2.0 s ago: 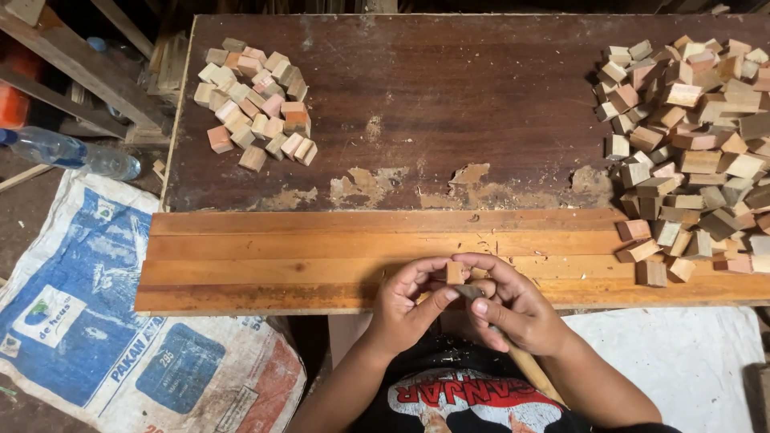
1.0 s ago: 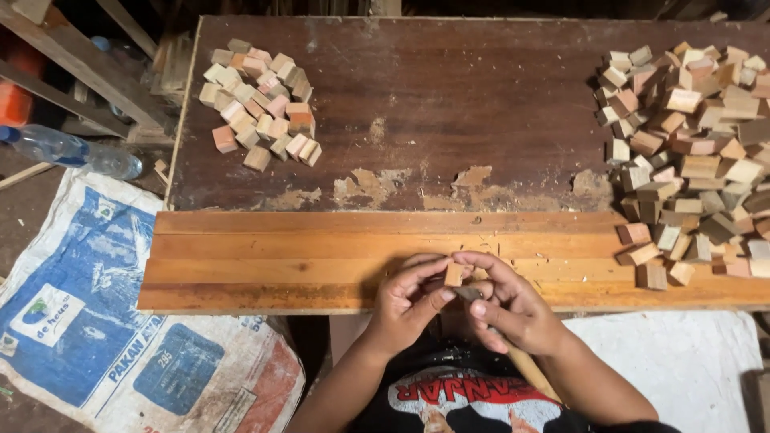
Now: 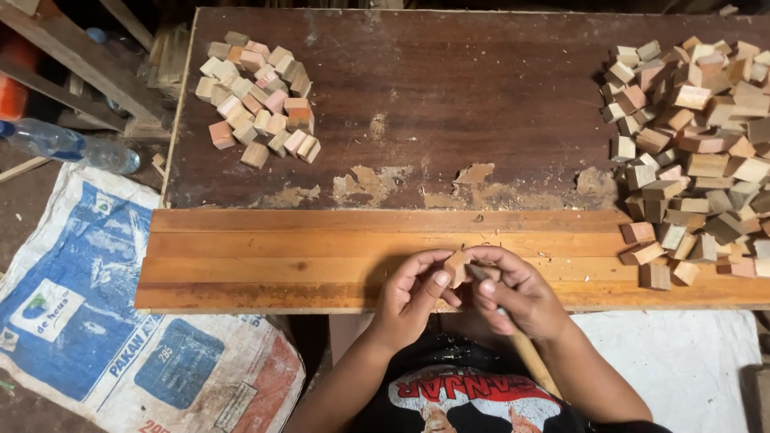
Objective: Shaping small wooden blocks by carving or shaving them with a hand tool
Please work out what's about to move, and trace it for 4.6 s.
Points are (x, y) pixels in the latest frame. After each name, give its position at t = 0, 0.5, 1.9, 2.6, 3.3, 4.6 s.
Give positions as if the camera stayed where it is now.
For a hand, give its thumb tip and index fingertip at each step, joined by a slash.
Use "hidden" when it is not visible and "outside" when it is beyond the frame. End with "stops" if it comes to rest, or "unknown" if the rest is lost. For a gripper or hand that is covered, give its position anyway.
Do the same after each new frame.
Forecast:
left hand: (444, 277)/(452, 253) (462, 291)/(453, 261) (446, 276)/(442, 249) (450, 277)/(440, 261) (453, 291)/(448, 261) (456, 288)/(452, 259)
right hand: (485, 285)/(469, 256) (482, 296)/(464, 267) (470, 296)/(457, 254) (466, 292)/(451, 257) (475, 301)/(456, 271) (479, 302)/(458, 260)

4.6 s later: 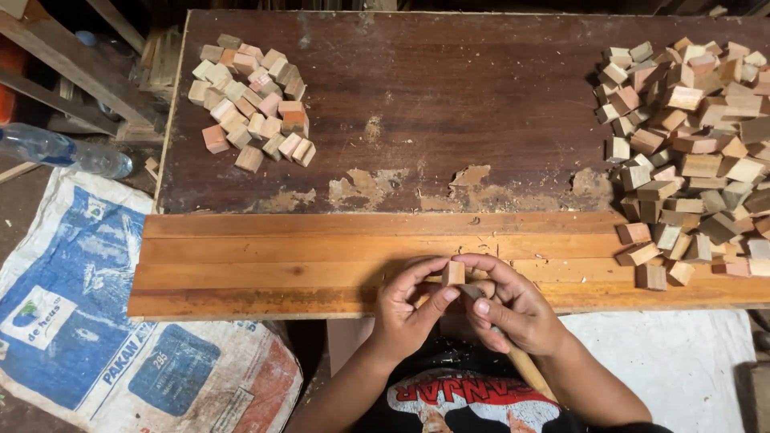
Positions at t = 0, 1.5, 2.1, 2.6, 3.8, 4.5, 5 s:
carving knife with long wooden handle: (517, 355) (516, 350) (520, 345) (520, 356) (523, 335) (385, 225) (525, 271)
small orange-tan wooden block: (455, 273) (456, 284) (456, 278) (458, 277) (431, 272) (270, 154) (267, 155)
left hand: (453, 291)/(449, 262) (454, 296)/(453, 271) (453, 296)/(455, 264) (458, 296)/(452, 267) (425, 286)/(422, 263) (282, 165)/(242, 132) (384, 195)/(384, 177)
right hand: (476, 305)/(455, 263) (478, 298)/(459, 276) (485, 293)/(465, 270) (481, 306)/(461, 266) (475, 267)/(461, 236) (310, 131)/(315, 119) (468, 169)/(457, 149)

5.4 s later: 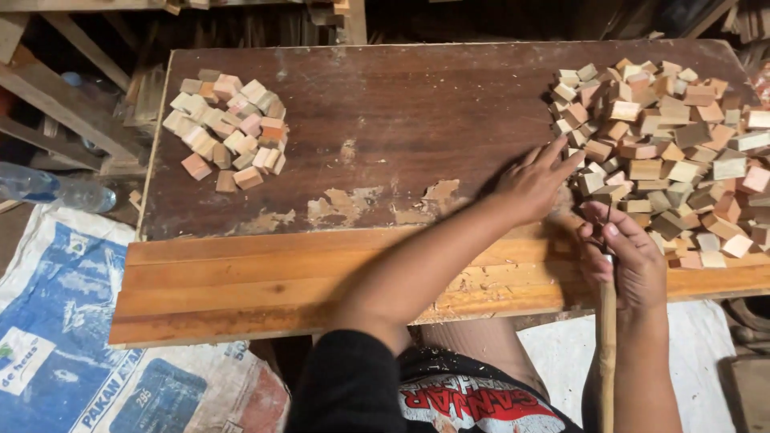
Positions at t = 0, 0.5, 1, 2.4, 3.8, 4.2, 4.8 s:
carving knife with long wooden handle: (608, 315) (585, 328) (512, 334) (490, 350) stops
small pale cream wooden block: (574, 156) (528, 179) (429, 250) (421, 270) (418, 284) (422, 285) (426, 287)
left hand: (539, 193)/(584, 152) (529, 201)/(533, 163) (434, 280)/(428, 256) (426, 290)/(415, 268) (426, 294)/(421, 276) stops
right hand: (603, 230)/(592, 207) (576, 238)/(566, 214) (473, 271)/(456, 248) (443, 297)/(427, 268) (461, 296)/(445, 275) (449, 309)/(432, 283) (457, 296)/(442, 278)

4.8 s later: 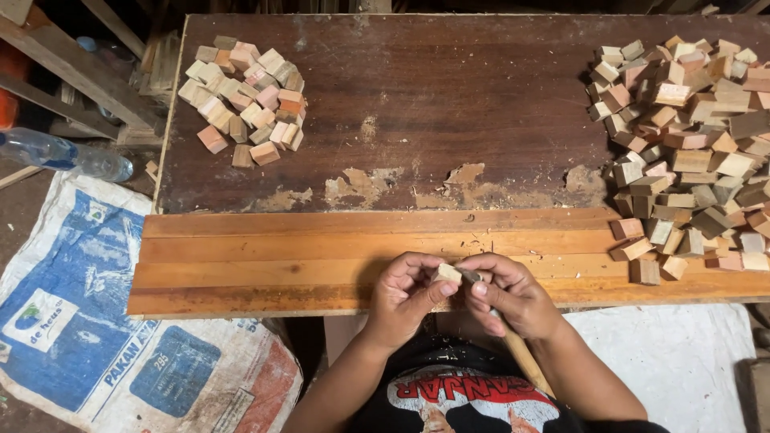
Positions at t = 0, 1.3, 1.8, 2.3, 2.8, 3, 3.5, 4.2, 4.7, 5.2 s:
small pale cream wooden block: (449, 275) (451, 280) (450, 270) (453, 273) (451, 277) (453, 282) (437, 265) (444, 266) (449, 277) (449, 278)
right hand: (478, 285)/(463, 266) (476, 290)/(459, 266) (477, 292)/(459, 257) (476, 297)/(457, 264) (484, 296)/(463, 263) (478, 298)/(463, 275) (493, 284)/(477, 257) (462, 292)/(446, 261) (478, 297)/(456, 264) (473, 297)/(458, 276)

